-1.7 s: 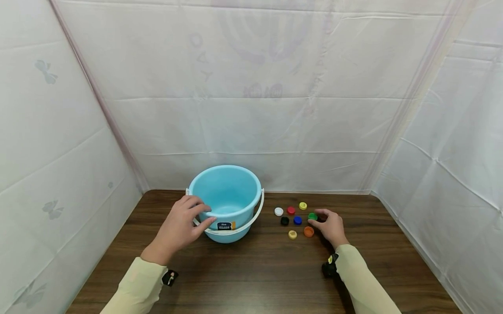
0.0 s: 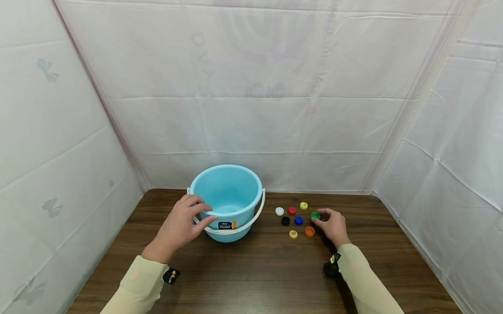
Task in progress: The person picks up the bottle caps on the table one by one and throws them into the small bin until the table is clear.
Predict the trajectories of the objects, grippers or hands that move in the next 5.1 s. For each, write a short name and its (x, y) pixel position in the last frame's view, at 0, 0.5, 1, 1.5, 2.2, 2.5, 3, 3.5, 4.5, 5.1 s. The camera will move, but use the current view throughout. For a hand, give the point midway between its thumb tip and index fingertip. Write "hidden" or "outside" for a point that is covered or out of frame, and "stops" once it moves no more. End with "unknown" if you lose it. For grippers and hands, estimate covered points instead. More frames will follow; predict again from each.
green bottle cap: (315, 215) (317, 215) (317, 215) (316, 215) (309, 215) (307, 214) (301, 213) (296, 210) (287, 204) (281, 203)
right hand: (309, 216) (311, 215) (311, 215) (309, 215) (302, 217) (300, 216) (295, 214) (289, 211) (280, 205) (273, 205)

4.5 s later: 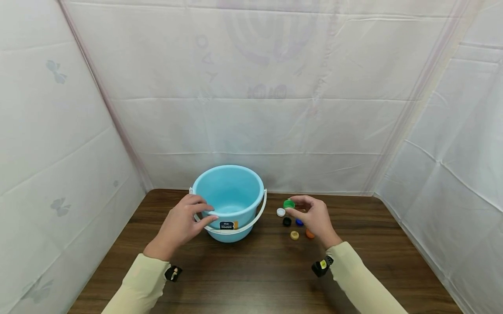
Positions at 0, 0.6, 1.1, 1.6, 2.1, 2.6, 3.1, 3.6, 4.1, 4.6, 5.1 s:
green bottle cap: (288, 204) (282, 203) (279, 200) (278, 197) (273, 192) (267, 187) (260, 183) (254, 182) (250, 182) stops
right hand: (282, 206) (275, 205) (272, 201) (271, 198) (266, 192) (259, 188) (251, 184) (246, 182) (243, 182) stops

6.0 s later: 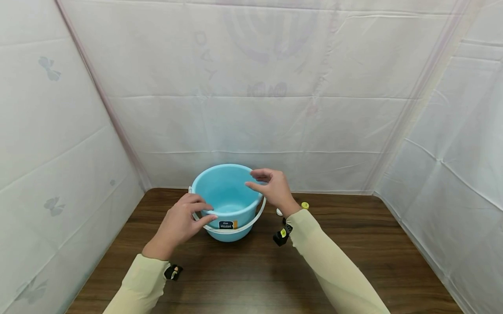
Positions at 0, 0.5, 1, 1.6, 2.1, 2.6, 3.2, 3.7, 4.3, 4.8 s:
right hand: (242, 179) (250, 179) (261, 183) (272, 188) (280, 193) (284, 199) (290, 206) (295, 212) (298, 221) (301, 226)

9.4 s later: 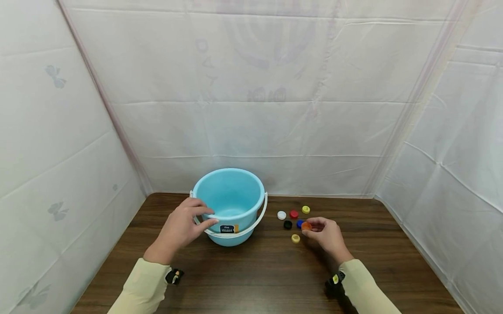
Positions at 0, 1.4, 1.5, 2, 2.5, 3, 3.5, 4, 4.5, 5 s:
orange bottle cap: (307, 227) (299, 218) (298, 217) (296, 214) (292, 212) (288, 208) (285, 201) (278, 196) (272, 193) (263, 189)
right hand: (300, 228) (291, 219) (290, 219) (288, 216) (285, 213) (280, 209) (277, 202) (269, 198) (263, 194) (255, 191)

